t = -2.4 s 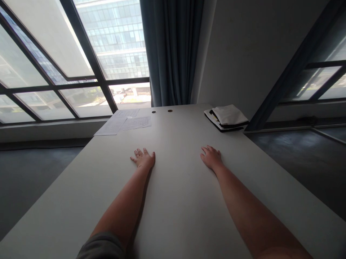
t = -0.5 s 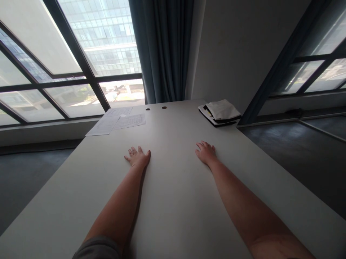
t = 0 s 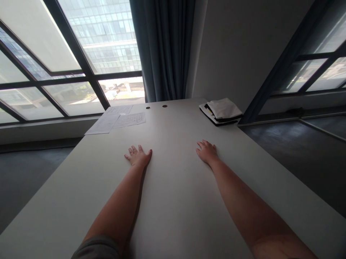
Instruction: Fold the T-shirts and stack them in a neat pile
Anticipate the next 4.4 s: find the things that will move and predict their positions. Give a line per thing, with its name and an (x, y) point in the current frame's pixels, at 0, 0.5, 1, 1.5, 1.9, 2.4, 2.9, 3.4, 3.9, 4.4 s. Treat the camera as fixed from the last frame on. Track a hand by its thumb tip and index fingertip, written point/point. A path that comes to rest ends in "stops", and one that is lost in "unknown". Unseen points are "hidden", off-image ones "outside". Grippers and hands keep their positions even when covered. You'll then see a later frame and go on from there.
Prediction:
left hand: (150, 150)/(138, 146) (149, 148)/(138, 146) (147, 148)/(138, 146) (150, 148)/(138, 146) (150, 148)/(138, 146) (145, 148)/(138, 146) (120, 158)/(118, 154) (117, 162)/(114, 158) stops

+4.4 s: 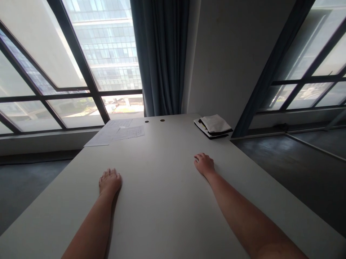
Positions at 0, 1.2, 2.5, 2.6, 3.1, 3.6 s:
stack of folded black and white T-shirts: (214, 126) (213, 126) (176, 162) (175, 162) (174, 162) (165, 178)
left hand: (117, 175)/(113, 170) (118, 173)/(113, 170) (166, 186)/(164, 168) (167, 186)/(162, 166) (172, 187)/(164, 164) (156, 199)/(152, 175)
right hand: (196, 160)/(195, 157) (211, 139)/(211, 140) (166, 199)/(170, 203) (183, 181)/(183, 187) (194, 165)/(191, 158) (186, 187)/(183, 173)

